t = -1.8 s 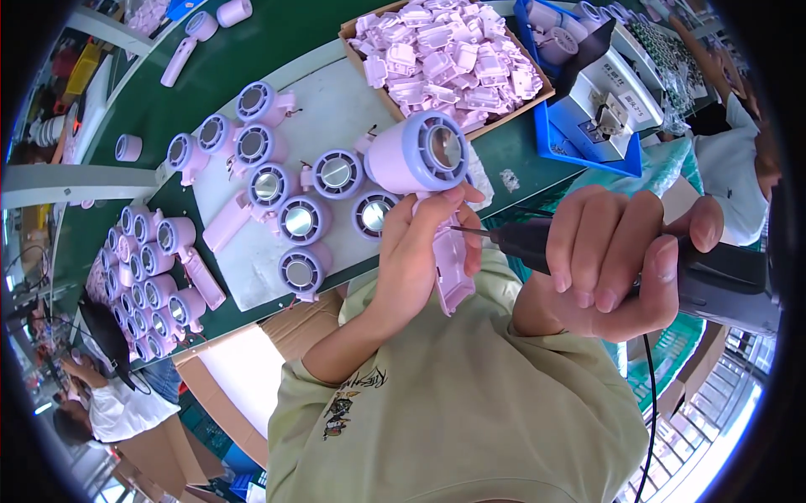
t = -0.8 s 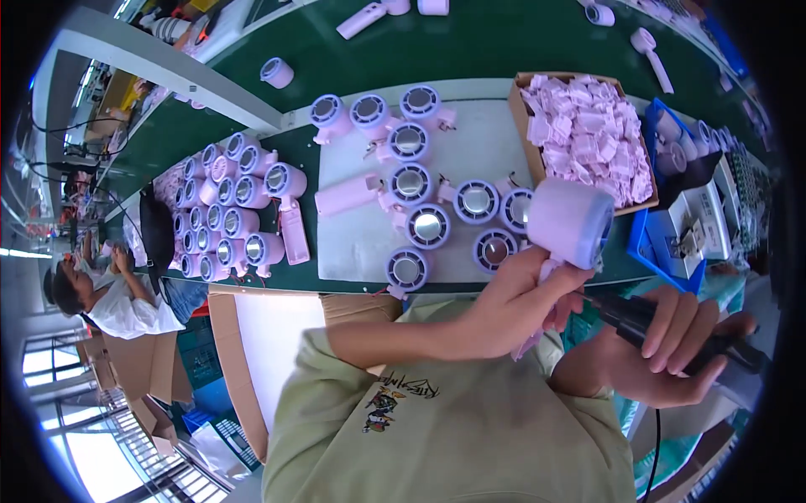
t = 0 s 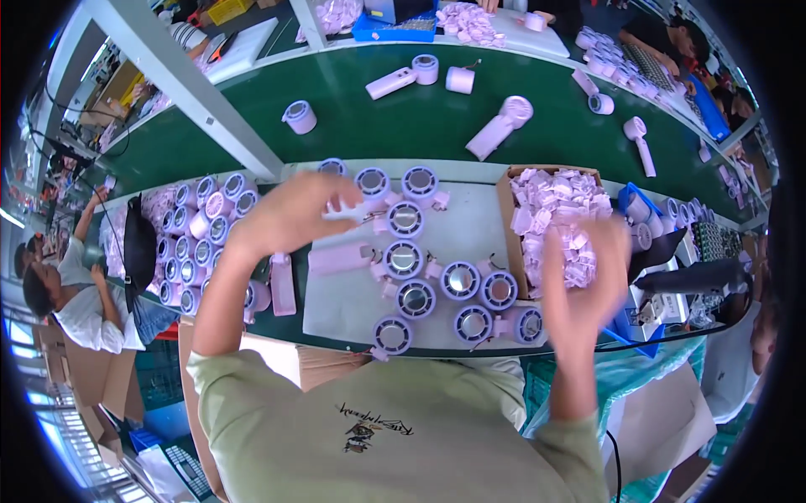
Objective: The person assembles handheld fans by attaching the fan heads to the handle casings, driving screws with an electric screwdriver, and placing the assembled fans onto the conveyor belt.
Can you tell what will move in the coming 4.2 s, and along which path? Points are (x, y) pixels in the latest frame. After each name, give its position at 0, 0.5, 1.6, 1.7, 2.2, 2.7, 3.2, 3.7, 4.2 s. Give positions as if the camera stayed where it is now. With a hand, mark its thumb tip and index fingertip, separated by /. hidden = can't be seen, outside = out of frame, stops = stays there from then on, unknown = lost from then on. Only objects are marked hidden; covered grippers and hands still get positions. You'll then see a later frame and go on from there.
black electric screwdriver: (690, 278) (690, 278) (690, 278) (690, 278) (690, 278) (690, 278) (690, 278) (690, 278) (707, 337)
lilac fan head: (460, 79) (471, 78) (496, 352) (487, 352) (442, 319) (478, 301) (491, 322) (466, 371) (504, 334)
pink handle casing: (340, 258) (338, 262) (451, 384) (447, 385) (436, 396) (467, 385) (473, 405) (507, 400) (490, 413)
small pink plastic cover: hidden hidden hidden hidden (555, 221) (469, 354) (477, 362) (478, 373) (462, 369)
left hand: (364, 225)/(366, 204) (350, 281)/(349, 249) (483, 388)/(486, 390) (475, 391)/(485, 381) (409, 373)/(473, 334) (459, 357)/(487, 320) (468, 376)/(490, 353) (479, 390)/(493, 353) (449, 352)/(478, 358)
right hand: (559, 228)/(568, 217) (451, 91)/(473, 70) (510, 371)/(489, 310) (519, 343)/(507, 291) (558, 229)/(559, 211) (488, 378)/(480, 358) (489, 386)/(496, 376) (471, 397)/(462, 373) (699, 293)/(702, 290)

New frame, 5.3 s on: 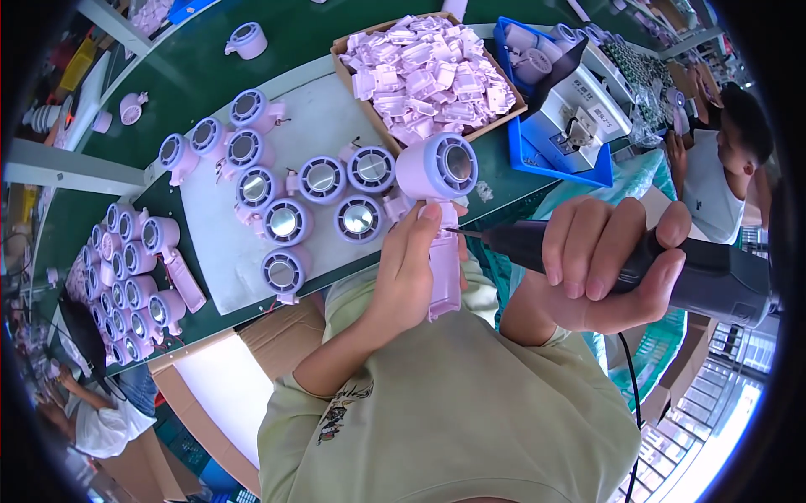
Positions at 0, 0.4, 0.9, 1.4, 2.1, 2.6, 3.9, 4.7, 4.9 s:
black electric screwdriver: (630, 262) (621, 265) (620, 242) (652, 156) (611, 63) stops
lilac fan head: (437, 167) (442, 163) (409, 176) (301, 9) outside stops
pink handle casing: (442, 267) (450, 267) (441, 262) (310, 39) outside stops
pink handle casing: (185, 282) (185, 282) (185, 282) (185, 282) (177, 269) (195, 275) (298, 288) (317, 256) (325, 247)
lilac fan head: (160, 234) (160, 234) (160, 234) (160, 234) (160, 234) (160, 234) (273, 199) (280, 180) (286, 164)
small pink plastic cover: hidden hidden hidden hidden hidden hidden hidden (437, 43) (333, 210)
left hand: (428, 201)/(461, 214) (430, 203)/(464, 214) (423, 203)/(443, 201) (290, 26)/(276, 29) (197, 271)/(187, 278) (194, 270)/(176, 274) (246, 262)/(317, 214) (309, 249)/(328, 190) (317, 240)/(333, 189)
right hand: (688, 271)/(679, 230) (673, 267)/(656, 239) (675, 259)/(657, 223) (651, 145)/(638, 119) (511, 152)/(532, 135) (375, 161)/(372, 136) (431, 72)/(428, 45) (431, 53)/(429, 40) (369, 180)/(357, 162)

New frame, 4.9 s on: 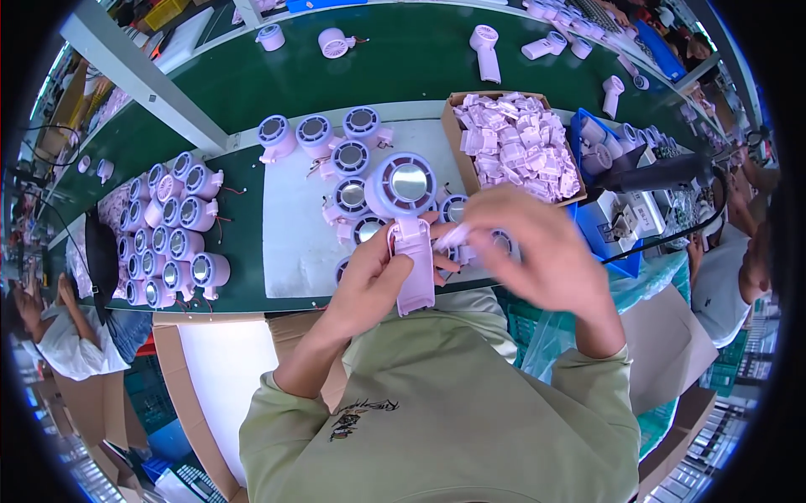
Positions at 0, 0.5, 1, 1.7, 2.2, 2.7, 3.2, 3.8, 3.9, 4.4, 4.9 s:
black electric screwdriver: (657, 174) (657, 174) (657, 174) (657, 174) (657, 174) (657, 174) (657, 174) (657, 174) (657, 174) (674, 190) (694, 240)
pink handle casing: (414, 267) (428, 288) (454, 281) (461, 285) (463, 305) (453, 296) (464, 268) (471, 274) (453, 271) (454, 342) (475, 340)
lilac fan head: (402, 186) (418, 196) (428, 198) (444, 202) (460, 209) (425, 247) (444, 252) (428, 253) (394, 239) (459, 266) (501, 251)
small pink plastic cover: (451, 238) (433, 253) (448, 250) (455, 252) (439, 270) (435, 269) (422, 262) (402, 251) (397, 249) hidden hidden
left hand: (408, 259)/(433, 221) (427, 277)/(446, 243) (443, 274)/(454, 230) (452, 278)/(464, 227) (430, 266)/(440, 247) (410, 254)/(429, 247) (428, 239)/(445, 206) (419, 232)/(437, 201) (381, 229)/(411, 206) (418, 277)/(427, 286) (458, 284)/(463, 293)
right hand: (485, 224)/(483, 208) (449, 247)/(450, 233) (459, 237)/(468, 226) (469, 270)/(477, 245) (477, 284)/(479, 265) (476, 288)/(446, 306) (453, 310)/(471, 290) (474, 290)/(501, 256) (547, 248)/(604, 222) (640, 176)/(661, 176) (674, 215)/(685, 216)

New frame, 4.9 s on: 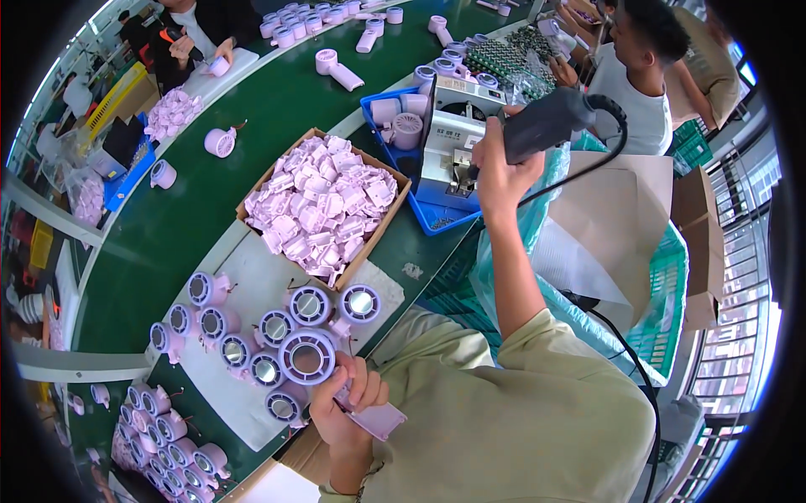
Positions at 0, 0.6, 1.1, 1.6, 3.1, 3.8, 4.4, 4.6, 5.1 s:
black electric screwdriver: (535, 128) (502, 308) (453, 330) (457, 337) (540, 192) (490, 141) (450, 107) stops
pink handle casing: (371, 412) (392, 366) (395, 368) (402, 373) (225, 190) stops
lilac fan head: (309, 357) (317, 312) (326, 311) (331, 315) (229, 152) stops
lilac fan head: (209, 459) (209, 459) (209, 459) (209, 459) hidden (209, 459) (195, 418) stops
left hand: (338, 370)/(349, 373) (356, 313)/(370, 313) (363, 320)/(375, 318) (369, 322)/(378, 318) (170, 247)/(159, 236) (230, 474)/(222, 479) (230, 469)/(218, 471) outside (342, 482)/outside
right hand: (499, 120)/(513, 109) (548, 268)/(548, 238) (449, 309)/(472, 270) (453, 328)/(480, 295) (490, 216)/(491, 190) (462, 152)/(468, 122) (442, 228)/(459, 197) (334, 256)/(325, 236) (300, 348)/(290, 346)

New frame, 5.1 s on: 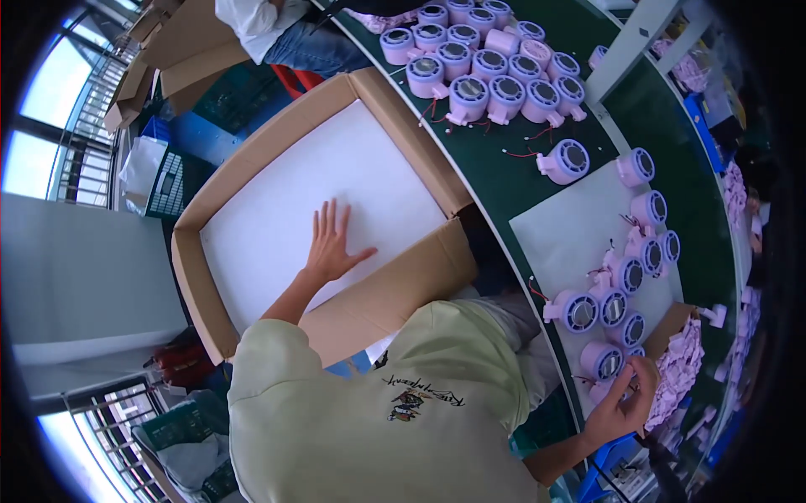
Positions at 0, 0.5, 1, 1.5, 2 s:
lilac fan head: (610, 394) (610, 394) (610, 394) (610, 394) (612, 418)
left hand: (373, 247)/(348, 202) (396, 232)/(401, 178) (384, 196)/(383, 166) (388, 183)/(398, 160) (472, 165)/(468, 148)
right hand: (632, 368)/(637, 359) (625, 422)/(630, 416) (622, 441)/(628, 440) (610, 430)/(627, 430) (593, 419)/(626, 416)

